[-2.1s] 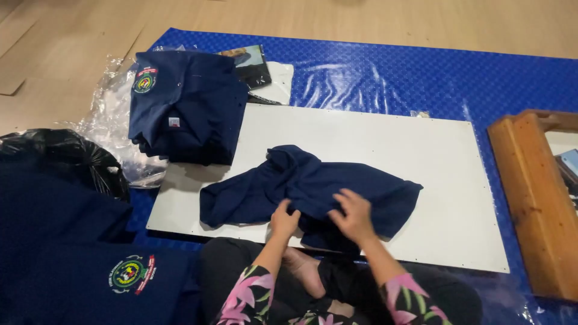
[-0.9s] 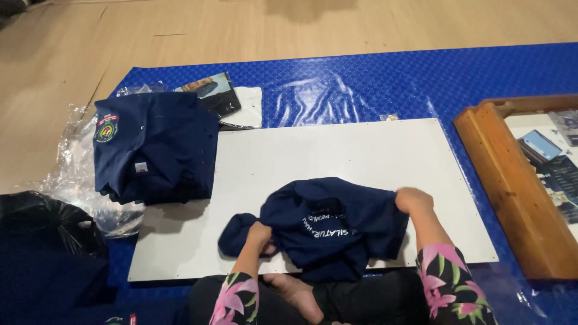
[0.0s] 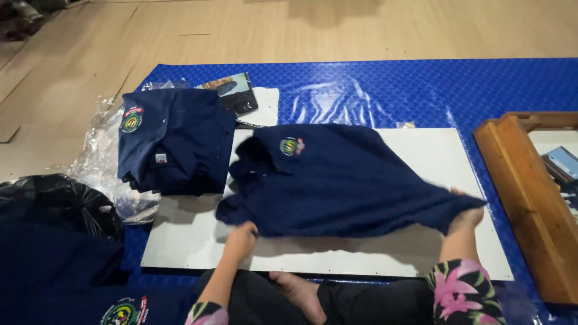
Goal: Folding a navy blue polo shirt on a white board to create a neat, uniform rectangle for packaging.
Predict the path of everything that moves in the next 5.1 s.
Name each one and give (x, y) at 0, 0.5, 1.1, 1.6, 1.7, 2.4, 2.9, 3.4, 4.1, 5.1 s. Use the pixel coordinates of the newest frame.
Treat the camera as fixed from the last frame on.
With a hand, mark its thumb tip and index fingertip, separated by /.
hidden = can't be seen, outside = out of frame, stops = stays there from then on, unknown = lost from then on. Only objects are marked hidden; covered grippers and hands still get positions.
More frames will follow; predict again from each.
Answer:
navy blue polo shirt: (339, 185) (349, 195) (365, 218) (367, 217) stops
left hand: (251, 236)/(256, 232) (292, 239)/(289, 219) (331, 286)/(324, 275) (294, 244)/(286, 223) (295, 244)/(285, 223) (311, 234)/(312, 233) (309, 227)/(308, 223) (306, 227)/(309, 226) (307, 232)/(310, 233) (307, 229)/(294, 229)
right hand: (435, 219)/(449, 208) (386, 215)/(393, 200) (429, 225)/(427, 222) (316, 236)/(324, 216) (316, 236)/(324, 215) (311, 230)/(309, 222) (311, 218)/(312, 223) (312, 224)/(310, 226) (314, 227)/(311, 228) (313, 229)/(310, 227)

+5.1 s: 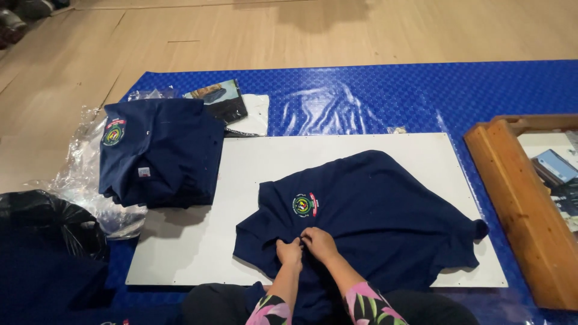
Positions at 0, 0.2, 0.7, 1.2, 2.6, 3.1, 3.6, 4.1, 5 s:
left hand: (298, 238)/(285, 238) (297, 238)/(289, 239) (300, 240)/(289, 238) (301, 241)/(291, 238) (281, 247)/(280, 250) (283, 248)/(281, 247) (282, 249)/(275, 247) (282, 248)/(279, 252) (280, 251)/(284, 256)
right hand: (304, 238)/(301, 236) (303, 240)/(301, 238) (302, 238)/(301, 238) (302, 236)/(303, 240) (288, 244)/(288, 240) (287, 247)/(287, 242) (287, 250)/(288, 247) (286, 251)/(289, 251) (291, 253)/(290, 252)

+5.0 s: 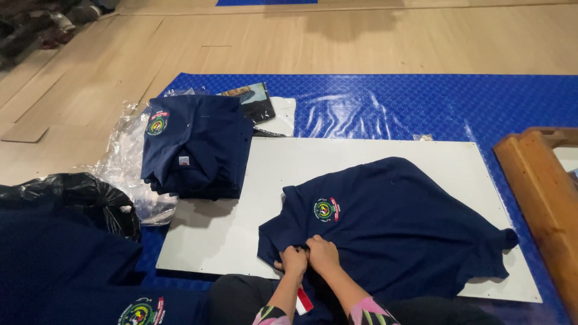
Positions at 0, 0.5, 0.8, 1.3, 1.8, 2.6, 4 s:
navy blue polo shirt: (385, 232) (386, 232) (385, 233) (387, 233) (387, 235) (379, 226) (353, 183)
left hand: (300, 248)/(303, 253) (301, 248)/(304, 257) (297, 247)/(293, 253) (306, 243)/(314, 238) (313, 249)/(317, 249) (326, 233)/(322, 208) (327, 238)/(315, 225)
right hand: (310, 250)/(309, 250) (307, 246)/(309, 250) (309, 247)/(311, 249) (312, 247)/(312, 246) (320, 251)/(319, 253) (358, 226)/(379, 227) (350, 236)/(359, 217)

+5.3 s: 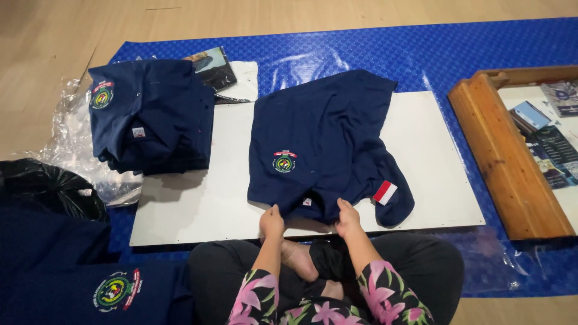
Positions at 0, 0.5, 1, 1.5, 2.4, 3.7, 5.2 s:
left hand: (275, 204)/(277, 208) (276, 206)/(276, 209) (267, 196)/(271, 193) (290, 201)/(283, 191) (306, 213)/(304, 211) (281, 213)/(277, 208) (294, 201)/(295, 195)
right hand: (338, 194)/(336, 194) (321, 223)/(331, 223) (352, 199)/(348, 196) (339, 204)/(337, 201) (335, 203)/(339, 199) (291, 230)/(286, 228) (323, 207)/(324, 198)

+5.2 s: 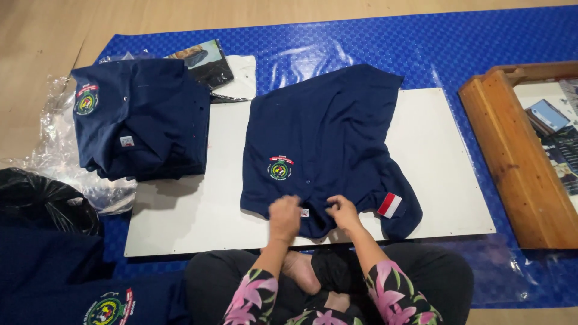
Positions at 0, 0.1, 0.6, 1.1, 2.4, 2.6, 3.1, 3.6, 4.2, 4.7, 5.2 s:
navy blue polo shirt: (322, 147) (321, 148) (321, 148) (321, 148) (295, 152) (294, 153) (289, 153) (302, 152) (348, 170) (331, 176) (336, 169)
left hand: (297, 206)/(299, 199) (320, 227)/(317, 214) (313, 238)/(313, 219) (304, 225)/(302, 224) (318, 224)/(309, 201) (310, 245)/(306, 214) (286, 264)/(284, 213) (286, 215)/(263, 198) (269, 222)/(252, 191) (221, 216)/(210, 213) (203, 213)/(205, 214)
right hand: (327, 209)/(328, 200) (329, 205)/(329, 199) (319, 201)/(322, 200) (329, 198)/(328, 193) (307, 249)/(305, 247) (332, 213)/(328, 207) (331, 161)/(332, 162) (392, 159)/(387, 153) (425, 199)/(436, 199) (430, 205)/(442, 197) (468, 205)/(476, 202)

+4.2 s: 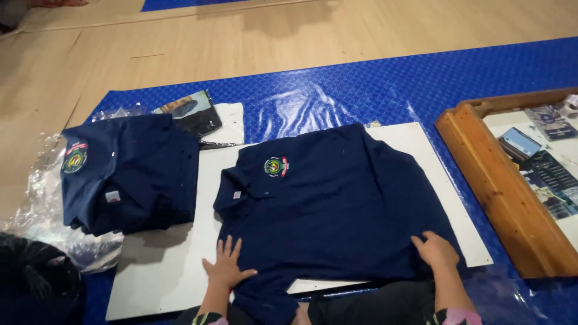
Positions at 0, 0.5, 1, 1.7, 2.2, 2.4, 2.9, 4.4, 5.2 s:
navy blue polo shirt: (336, 209) (320, 216) (324, 210) (317, 226) (328, 228) (314, 242) (319, 192) (332, 236) (333, 228)
left hand: (258, 271)/(240, 239) (209, 267)/(198, 265) (190, 266)/(193, 267) (207, 262)/(207, 272) (134, 266)/(136, 267) (97, 238)/(96, 235) (209, 204)/(183, 196) (249, 263)/(238, 262) (210, 226)/(212, 230)
right hand: (413, 235)/(424, 234) (419, 242)/(430, 233) (457, 239)/(464, 235) (420, 246)/(422, 253) (513, 241)/(499, 217) (500, 204)/(491, 193) (412, 177)/(424, 172) (429, 235)/(435, 222) (425, 223)/(435, 210)

